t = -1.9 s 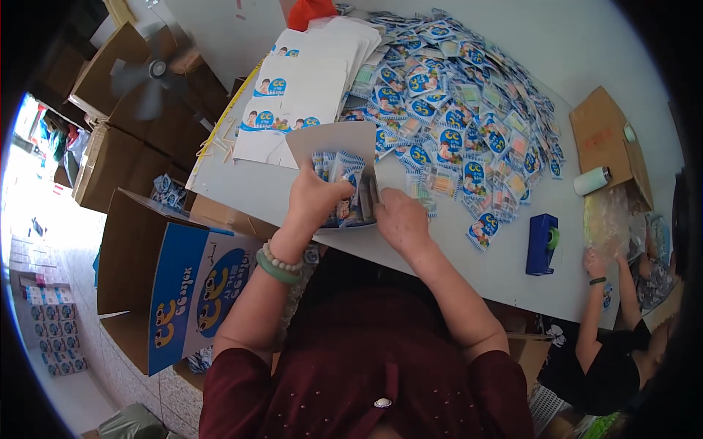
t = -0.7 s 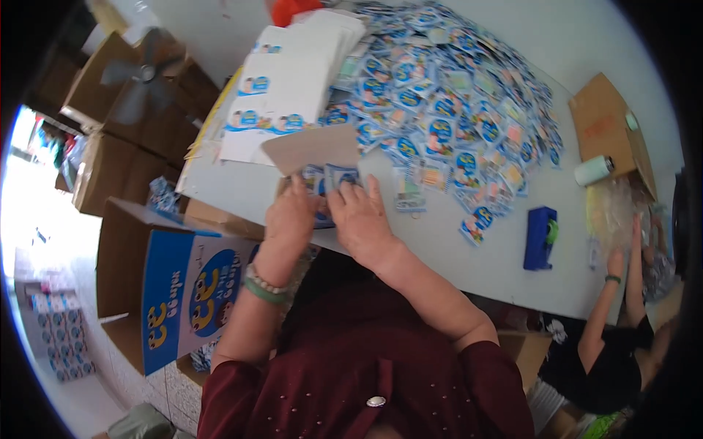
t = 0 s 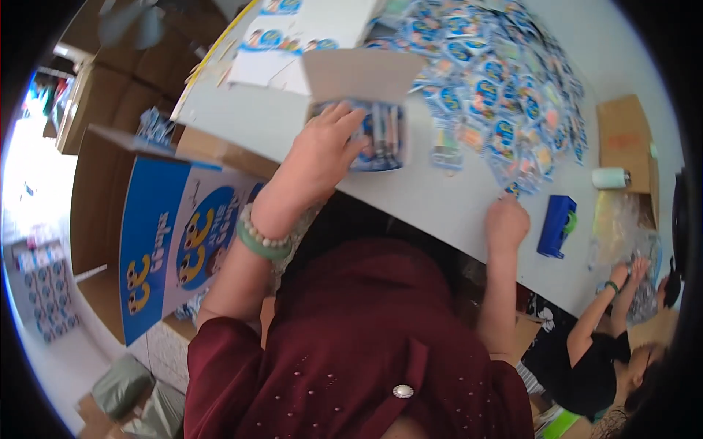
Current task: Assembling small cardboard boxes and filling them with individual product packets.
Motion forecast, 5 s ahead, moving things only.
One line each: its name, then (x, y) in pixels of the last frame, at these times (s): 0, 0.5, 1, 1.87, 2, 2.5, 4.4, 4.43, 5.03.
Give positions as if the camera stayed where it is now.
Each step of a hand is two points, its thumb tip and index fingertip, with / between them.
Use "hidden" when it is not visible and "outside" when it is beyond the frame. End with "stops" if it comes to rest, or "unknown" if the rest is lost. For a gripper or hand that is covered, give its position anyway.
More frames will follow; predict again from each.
small printed cardboard box: (358, 123) (351, 130) (357, 128) (354, 130) (354, 130) (355, 130) (358, 140) (359, 142) (353, 141)
blue product packet: (511, 192) (476, 173) (391, 140) hidden hidden hidden hidden hidden hidden
left hand: (356, 143)/(357, 119) (351, 157)/(364, 138) (371, 175)/(380, 150) (307, 138)/(306, 118) (296, 120)/(300, 107) (316, 113)/(327, 102) (327, 132)/(315, 96) (326, 134)/(320, 97) (341, 173)/(352, 139)
right hand: (500, 201)/(503, 203) (477, 202)/(475, 193) (398, 153)/(402, 149) (425, 140)/(422, 124) (409, 126)/(405, 108) (391, 130)/(390, 108) (389, 135)/(377, 119) (387, 135)/(377, 126) (411, 164)/(383, 142)

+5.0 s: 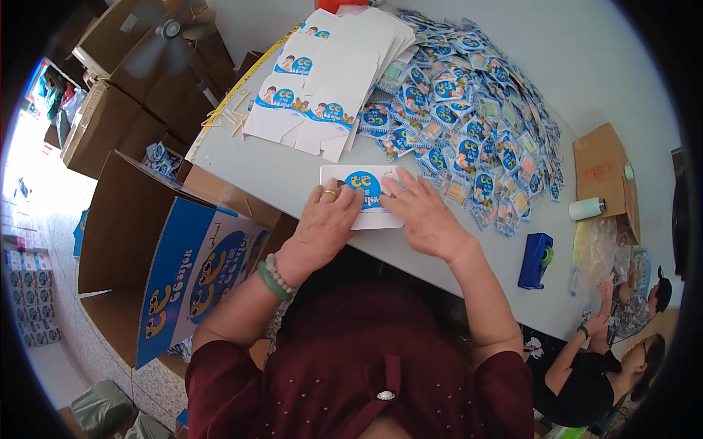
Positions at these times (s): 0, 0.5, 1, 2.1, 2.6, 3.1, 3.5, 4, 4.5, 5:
small printed cardboard box: (360, 196) (360, 194) (360, 192) (360, 192) (363, 188) (358, 187) (362, 187) (366, 187) (368, 182) (362, 181)
left hand: (347, 223)/(359, 194) (341, 216)/(359, 187) (354, 222)/(363, 190) (339, 223)/(355, 200) (345, 238)/(358, 208) (346, 214)/(354, 177) unknown
right hand: (408, 216)/(385, 197) (377, 215)/(364, 189) (380, 221)/(369, 197) (381, 219)/(369, 209) (383, 219)/(375, 208) (537, 265)/(546, 261) (532, 277)/(529, 278) (528, 291)/(528, 286) (528, 293)/(529, 295) (425, 239)/(421, 238)

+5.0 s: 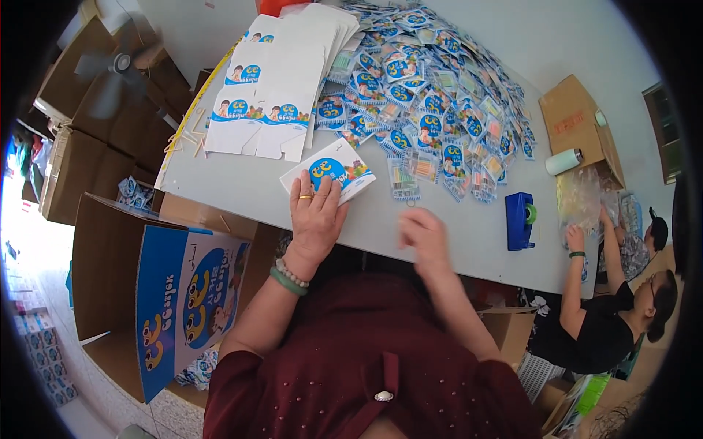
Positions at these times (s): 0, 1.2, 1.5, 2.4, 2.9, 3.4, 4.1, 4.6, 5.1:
small printed cardboard box: (328, 176) (341, 172) (322, 190) (168, 269) (221, 308) (226, 307) (221, 303) (226, 306) hidden
left hand: (343, 206)/(337, 183) (360, 190)/(352, 139) (352, 212)/(329, 139) (178, 283)/(166, 232) (216, 306)/(220, 288) (229, 309)/(218, 284) (239, 321)/(224, 286) (239, 306)/(242, 294) (226, 412)/(224, 402)
right hand: (403, 223)/(399, 222) (372, 205)/(374, 202) (372, 201)/(373, 200) (390, 212)/(390, 208) (388, 222)/(390, 220) (384, 223)/(383, 221) (378, 220)/(375, 215) (377, 221)/(373, 217) (362, 225)/(360, 222)

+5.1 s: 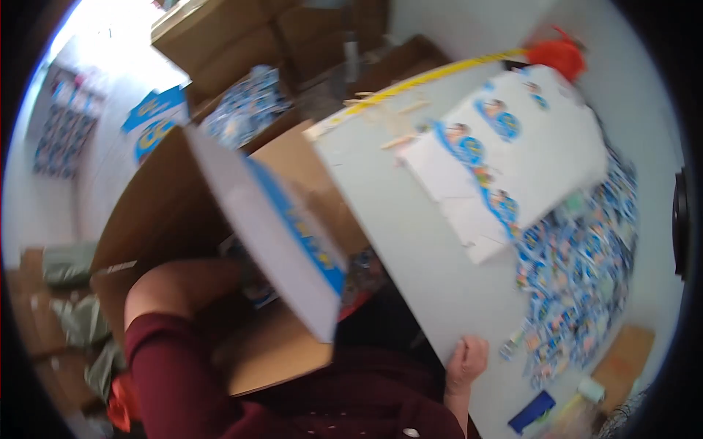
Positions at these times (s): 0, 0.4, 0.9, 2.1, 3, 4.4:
white printed box blank: hidden hidden (522, 179) (554, 298) (554, 314) (498, 351)
white printed box blank: hidden hidden hidden (507, 264) (449, 235) (465, 249)
left hand: (194, 337)/(200, 331) (170, 281)/(177, 273) (235, 285)/(242, 238) (500, 286)/(498, 266) (471, 210)/(454, 192) (479, 313)/(500, 299)
right hand: (461, 342)/(463, 339) (487, 315)/(489, 315) (506, 214)/(533, 215) (541, 308)/(574, 306) (575, 342)/(576, 335) (532, 361)/(546, 343)

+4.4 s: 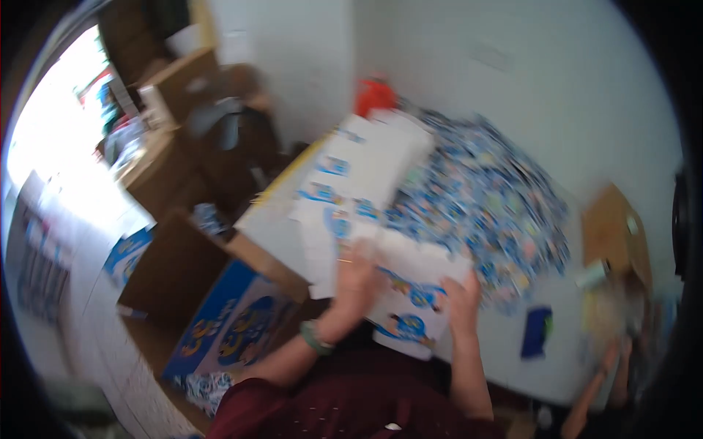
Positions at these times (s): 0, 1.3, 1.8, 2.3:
white printed box blank: (412, 291) (443, 245) (411, 292) (408, 285)
left hand: (379, 277)/(377, 254) (392, 277)/(389, 275) (380, 310)/(378, 303) (382, 295)/(379, 288)
right hand: (446, 279)/(449, 261) (460, 281)/(466, 266) (430, 325)/(431, 320) (420, 314)/(432, 299)

